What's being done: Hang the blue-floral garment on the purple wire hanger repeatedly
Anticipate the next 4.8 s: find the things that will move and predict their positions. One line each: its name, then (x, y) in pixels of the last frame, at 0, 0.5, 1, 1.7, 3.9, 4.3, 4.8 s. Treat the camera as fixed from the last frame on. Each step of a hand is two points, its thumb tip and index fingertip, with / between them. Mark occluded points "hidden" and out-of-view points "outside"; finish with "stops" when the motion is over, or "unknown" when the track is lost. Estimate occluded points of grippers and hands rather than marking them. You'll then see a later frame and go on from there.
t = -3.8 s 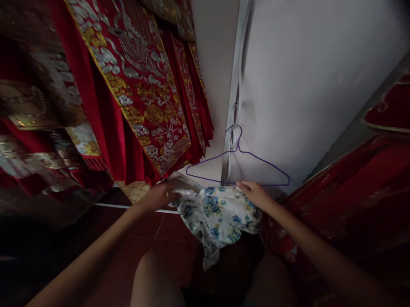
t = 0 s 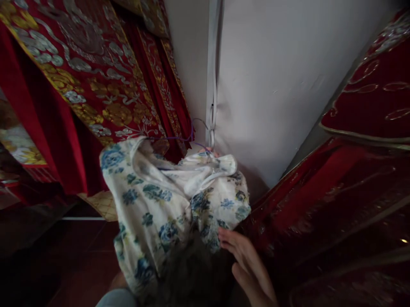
white blue-floral garment: hidden (196, 222) (198, 213) (188, 218) (208, 213) (214, 256) (210, 229)
right hand: (236, 264)/(225, 235) (231, 252)/(224, 244) (209, 219)/(210, 219) (215, 224)/(218, 231) (216, 223)/(217, 230) (221, 218)/(210, 233) (223, 192)/(221, 184)

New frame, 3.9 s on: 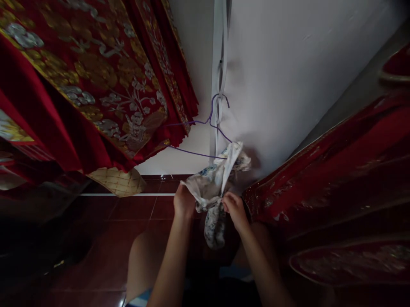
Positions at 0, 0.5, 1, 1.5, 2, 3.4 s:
white blue-floral garment: (215, 189) (222, 229) (217, 204) (198, 188) (203, 186) (219, 181)
left hand: (186, 181)/(190, 182) (231, 199)/(233, 201) (189, 200)/(181, 203) (175, 166)/(173, 168) (189, 149)/(193, 138) (177, 167)/(176, 165)
right hand: (222, 199)/(224, 205) (229, 194)/(218, 208) (231, 168)/(228, 161) (225, 159)/(229, 166) (221, 166)/(224, 172) unknown

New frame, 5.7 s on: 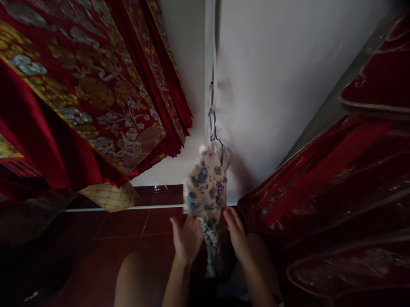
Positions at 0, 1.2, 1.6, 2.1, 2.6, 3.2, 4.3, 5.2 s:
white blue-floral garment: (208, 193) (199, 189) (223, 186) (220, 194) (206, 182) (216, 201) (217, 247) (195, 196)
right hand: (224, 211)/(220, 211) (210, 210)/(212, 219) (216, 186)/(218, 192) (219, 158)/(221, 163) (215, 174)/(218, 179) (237, 197)/(237, 203) (235, 235)/(230, 227) (212, 173)/(218, 180)

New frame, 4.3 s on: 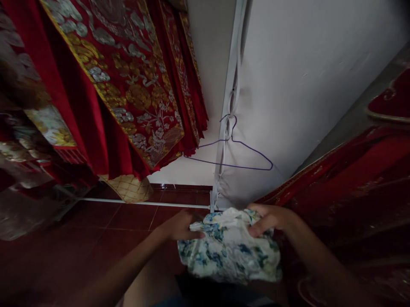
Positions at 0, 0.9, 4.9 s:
white blue-floral garment: (229, 246) (208, 194) (208, 201)
left hand: (200, 237)/(198, 231) (200, 164)/(198, 163) unknown
right hand: (250, 234)/(244, 227) (225, 174)/(230, 182) (232, 229)/(226, 230)

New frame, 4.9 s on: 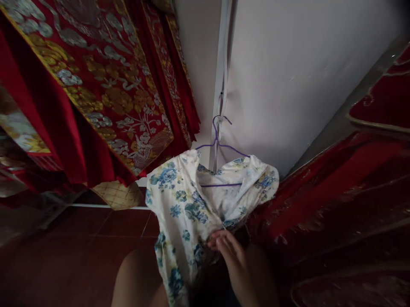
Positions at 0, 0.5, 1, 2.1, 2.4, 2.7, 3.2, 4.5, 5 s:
white blue-floral garment: (195, 209) (195, 203) (199, 201) (212, 199) (210, 195) (199, 189) (204, 209) (195, 224) (192, 210)
right hand: (219, 239)/(214, 239) (211, 210)/(207, 210) (212, 226)/(209, 237) (213, 177)/(210, 185) (214, 180)/(213, 189) (209, 196)/(210, 204) (211, 199)/(211, 197) (212, 172)/(211, 163) (217, 178)/(217, 173)

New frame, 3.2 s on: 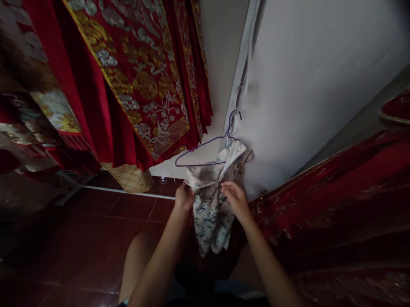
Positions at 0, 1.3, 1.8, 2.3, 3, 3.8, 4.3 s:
white blue-floral garment: (213, 198) (205, 210) (202, 198) (203, 195) (214, 193) (234, 188) (226, 191)
left hand: (188, 181)/(187, 179) (179, 196)/(178, 187) (177, 174)/(172, 171) (176, 170)/(171, 170) (209, 151)/(205, 149) (190, 154)/(187, 148) (189, 176)/(184, 168)
right hand: (222, 188)/(221, 187) (224, 163)/(222, 155) (227, 170)/(227, 166) (230, 167)/(239, 178) (248, 177)/(262, 163) (267, 158)/(258, 166) unknown

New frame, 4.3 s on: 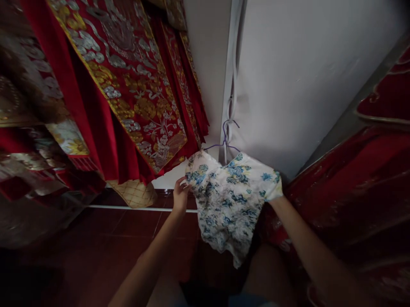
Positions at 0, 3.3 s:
white blue-floral garment: (229, 198) (213, 192)
left hand: (192, 186)/(187, 179) (213, 234)/(212, 228)

